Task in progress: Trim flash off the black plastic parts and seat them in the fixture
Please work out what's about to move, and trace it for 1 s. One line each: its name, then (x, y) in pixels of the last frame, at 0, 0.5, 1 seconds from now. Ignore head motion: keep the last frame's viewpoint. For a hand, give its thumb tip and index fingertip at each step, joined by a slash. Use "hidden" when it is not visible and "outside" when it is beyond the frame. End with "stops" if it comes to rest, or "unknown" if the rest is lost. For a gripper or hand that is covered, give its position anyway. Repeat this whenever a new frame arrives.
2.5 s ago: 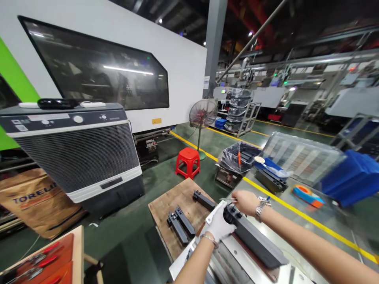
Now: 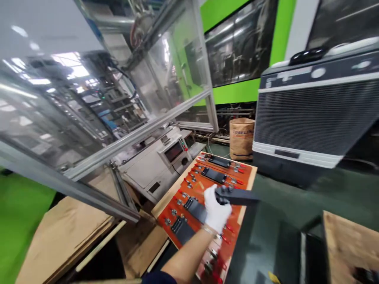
long black plastic part: (237, 196) (215, 198) (209, 195)
left hand: (226, 206)/(216, 188) (205, 192)/(204, 189) (193, 176)/(191, 172)

